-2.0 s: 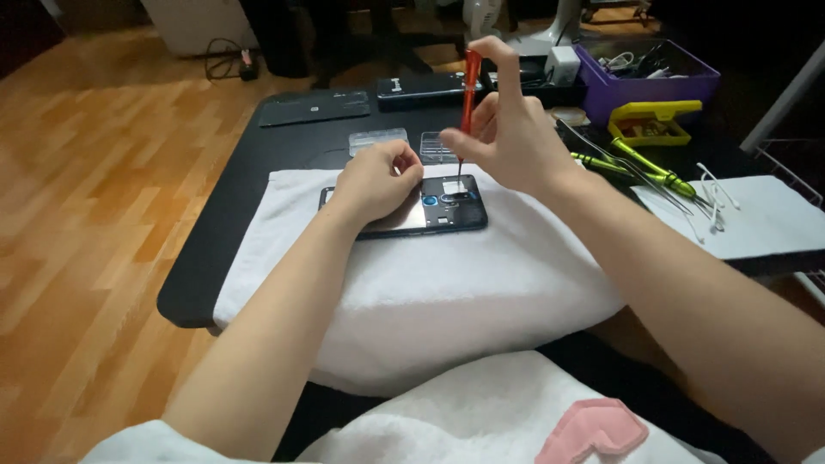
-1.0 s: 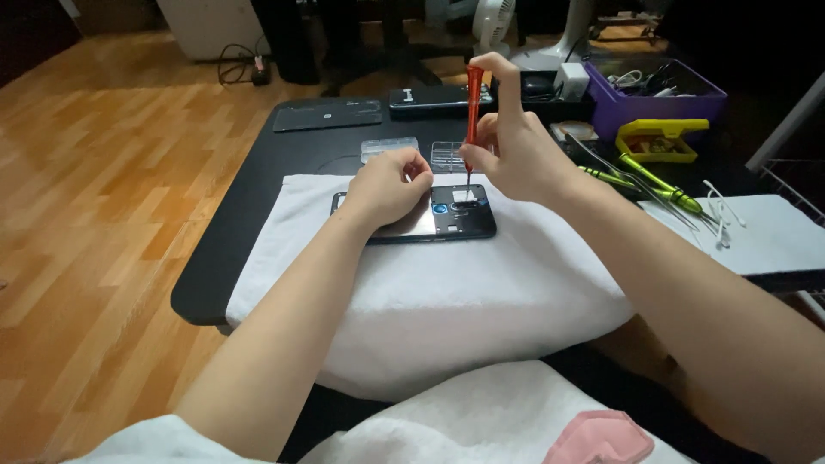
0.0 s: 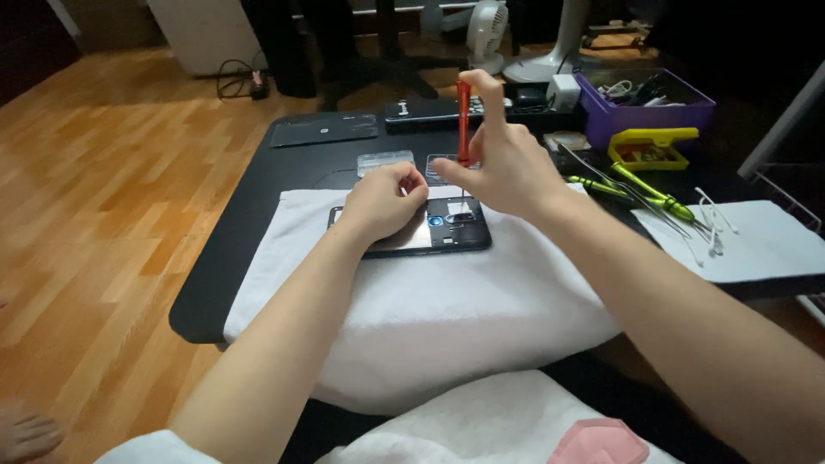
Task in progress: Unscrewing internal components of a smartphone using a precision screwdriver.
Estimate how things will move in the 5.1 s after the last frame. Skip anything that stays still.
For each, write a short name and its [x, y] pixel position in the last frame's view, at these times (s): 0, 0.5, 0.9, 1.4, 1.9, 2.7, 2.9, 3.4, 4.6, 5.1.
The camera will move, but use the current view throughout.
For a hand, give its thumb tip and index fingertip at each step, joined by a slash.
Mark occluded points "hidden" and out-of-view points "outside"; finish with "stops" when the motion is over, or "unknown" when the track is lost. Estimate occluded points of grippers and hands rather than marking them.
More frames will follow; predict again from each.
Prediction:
red precision screwdriver: [463, 138] [468, 135] [467, 134] [467, 132] [469, 135] [475, 134] [478, 135] [469, 135] [478, 132] [481, 134]
left hand: [423, 190]/[424, 196] [422, 189]/[425, 196] [424, 189]/[427, 196] [452, 202]/[456, 202] stops
right hand: [442, 162]/[468, 74] [462, 162]/[477, 71] [465, 159]/[473, 69] [461, 167]/[475, 70] [461, 170]/[481, 71] [461, 150]/[488, 68] [464, 150]/[487, 75] [461, 164]/[472, 70] [479, 168]/[490, 71] [471, 166]/[498, 75]

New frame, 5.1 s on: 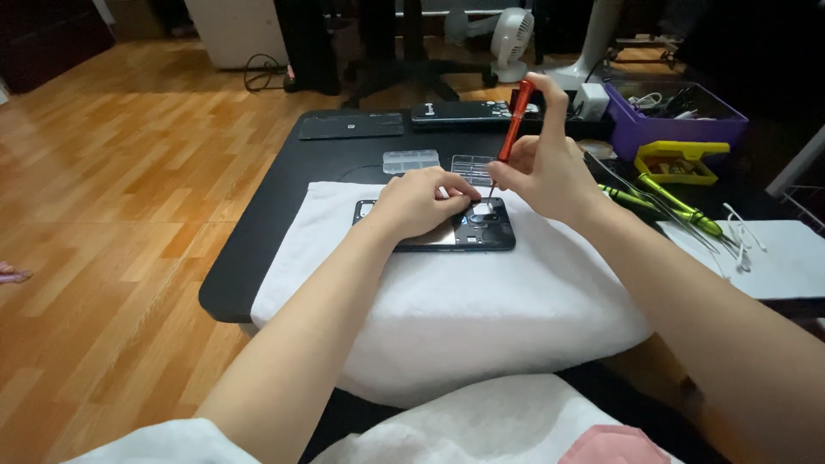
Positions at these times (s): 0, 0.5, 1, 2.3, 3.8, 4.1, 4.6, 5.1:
red precision screwdriver: [509, 137] [548, 146] [554, 146] [544, 144] [490, 142] [492, 142] [490, 140] [484, 143]
left hand: [469, 199]/[474, 202] [482, 206]/[487, 198] [472, 211]/[477, 207] [449, 161]/[457, 167] [457, 195]/[453, 204] stops
right hand: [496, 168]/[531, 78] [522, 165]/[592, 97] [531, 166]/[596, 97] [519, 168]/[580, 98] [470, 164]/[502, 81] [476, 152]/[507, 83] [481, 156]/[502, 81] [473, 162]/[492, 80]

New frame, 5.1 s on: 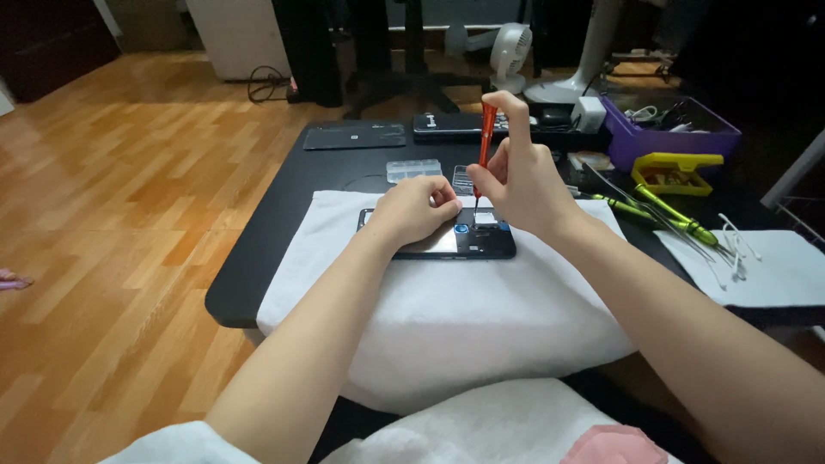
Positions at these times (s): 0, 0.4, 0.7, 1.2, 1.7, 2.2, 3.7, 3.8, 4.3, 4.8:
right hand: [472, 173]/[491, 95] [483, 175]/[490, 93] [471, 178]/[486, 92] [472, 181]/[491, 91] [464, 184]/[492, 92] [490, 185]/[488, 90] [466, 185]/[490, 92] [468, 181]/[496, 95] [458, 179]/[483, 93] [455, 184]/[478, 91]

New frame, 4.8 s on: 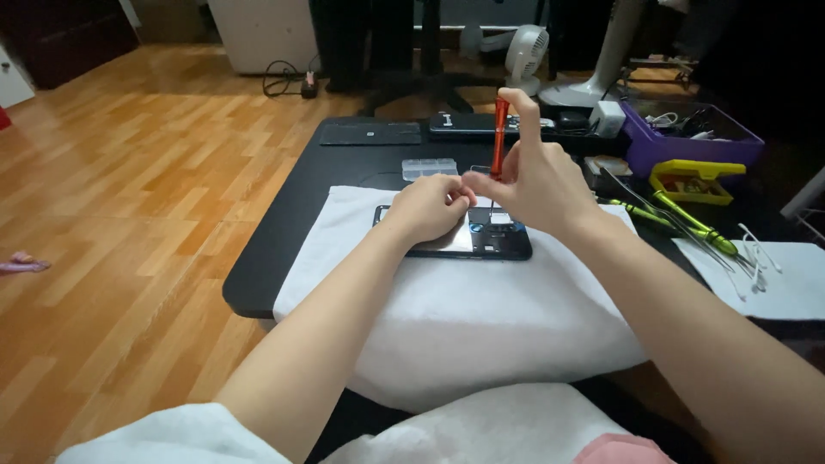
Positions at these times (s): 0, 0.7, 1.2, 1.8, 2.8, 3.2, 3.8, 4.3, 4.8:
red precision screwdriver: [498, 152] [499, 149] [497, 148] [499, 148] [503, 150] [509, 150] [536, 150] [568, 162] [569, 164]
left hand: [463, 203]/[470, 205] [462, 203]/[471, 205] [462, 202]/[471, 204] [461, 204]/[471, 206] [461, 204]/[470, 204] [460, 205]/[470, 207] [488, 214]/[490, 211] [483, 214]/[485, 215] [478, 190]/[477, 195]
right hand: [475, 183]/[505, 90] [483, 171]/[507, 88] [482, 171]/[506, 84] [482, 172]/[509, 86] [496, 177]/[518, 87] [506, 178]/[526, 91] [522, 171]/[571, 95] [554, 176]/[613, 110] [555, 180]/[613, 117]

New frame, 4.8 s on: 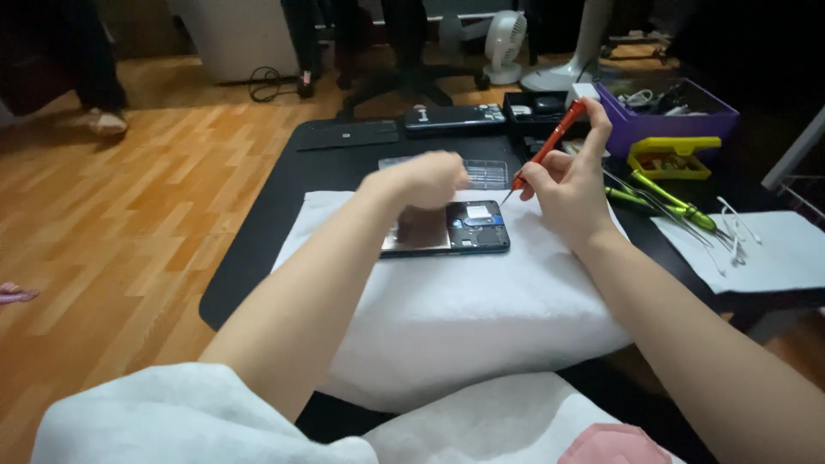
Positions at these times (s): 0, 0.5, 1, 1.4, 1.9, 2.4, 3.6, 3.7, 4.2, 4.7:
red precision screwdriver: [543, 151] [541, 153] [539, 155] [535, 160] [533, 162] [534, 164] [533, 160] [535, 163] [536, 160] [552, 173]
left hand: [455, 185]/[455, 190] [453, 175]/[444, 172] [452, 170]/[445, 179] [465, 182]/[467, 183] [474, 212]/[480, 205] [475, 209]/[476, 209] [465, 205]/[475, 208] [461, 205]/[475, 206] [468, 211]/[477, 208] [483, 197]/[484, 196]
right hand: [530, 168]/[582, 98] [529, 172]/[577, 101] [526, 173]/[576, 104] [518, 176]/[568, 108] [513, 173]/[563, 113] [517, 174]/[566, 114] [504, 167]/[563, 116] [510, 166]/[575, 112] [514, 164]/[567, 112] [550, 185]/[548, 114]

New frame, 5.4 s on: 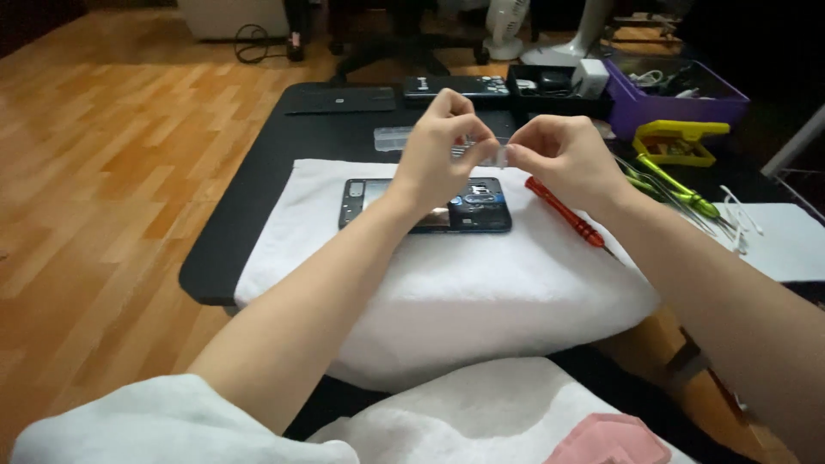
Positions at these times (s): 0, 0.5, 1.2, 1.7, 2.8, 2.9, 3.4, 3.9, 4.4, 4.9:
small silver metal shield plate: [501, 155] [508, 130] [560, 101] [558, 104] [550, 111] [549, 109] [560, 107] [558, 106] [550, 112] [561, 129]
left hand: [493, 141]/[490, 149] [491, 129]/[491, 133] [423, 46]/[441, 63] [380, 131]/[393, 136] [527, 162]/[536, 162] [526, 169]/[535, 157] [556, 156]/[543, 160] [546, 158]/[539, 158] [545, 160]/[540, 160] [550, 160]/[544, 165]
right hand: [508, 154]/[505, 147] [522, 136]/[516, 131] [566, 99]/[571, 106] [562, 102]/[567, 103] [560, 111]/[561, 112] [559, 110]/[560, 108] [564, 115]/[563, 114] [570, 111]/[569, 110] [565, 120]/[560, 119] [564, 134]/[567, 133]

